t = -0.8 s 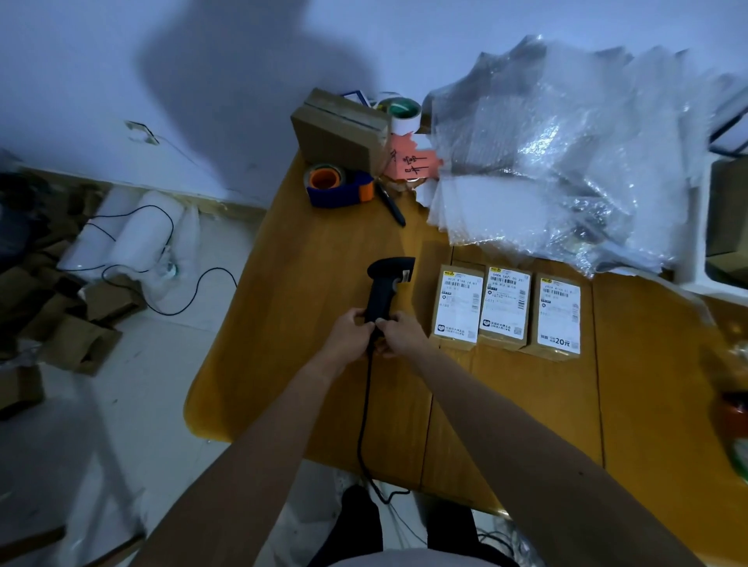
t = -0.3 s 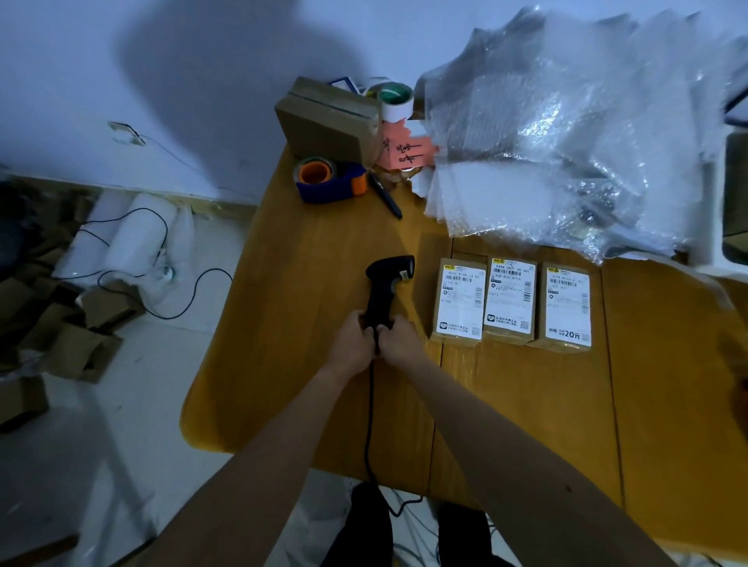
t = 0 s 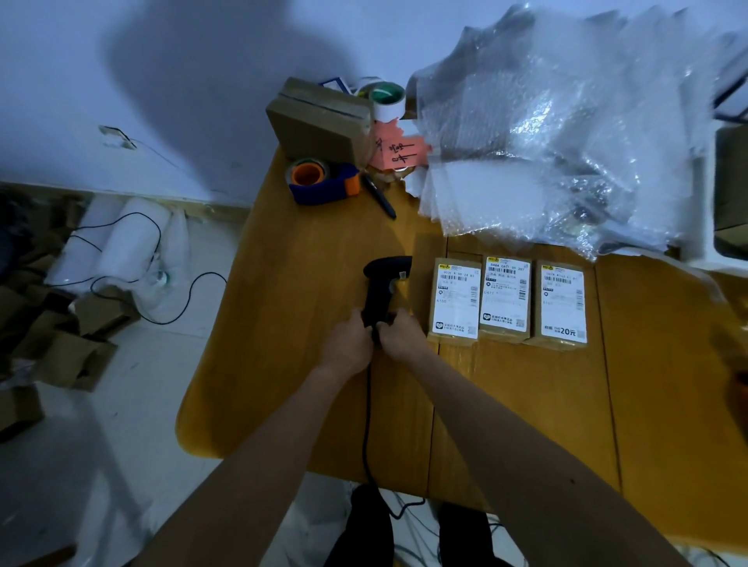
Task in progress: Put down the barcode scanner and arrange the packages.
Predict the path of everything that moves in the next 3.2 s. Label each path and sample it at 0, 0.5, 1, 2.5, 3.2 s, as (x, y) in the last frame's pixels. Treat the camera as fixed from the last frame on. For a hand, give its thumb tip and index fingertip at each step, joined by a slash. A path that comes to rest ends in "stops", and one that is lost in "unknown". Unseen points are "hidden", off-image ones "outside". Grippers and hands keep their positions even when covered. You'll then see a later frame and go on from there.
small cardboard package with white label: (456, 300) (456, 300) (456, 302) (493, 304) (504, 310)
small cardboard package with white label: (505, 297) (505, 297) (509, 290) (537, 307) (543, 310)
small cardboard package with white label: (562, 304) (562, 304) (562, 304) (589, 314) (600, 317)
left hand: (367, 324)/(364, 320) (380, 311)/(375, 308) (451, 341)/(421, 300) (476, 329)/(463, 297) (463, 318)/(451, 299)
right hand: (378, 323)/(388, 318) (394, 313)/(401, 302) (490, 301)/(491, 289) (576, 338)/(607, 317) (591, 321)/(614, 304)

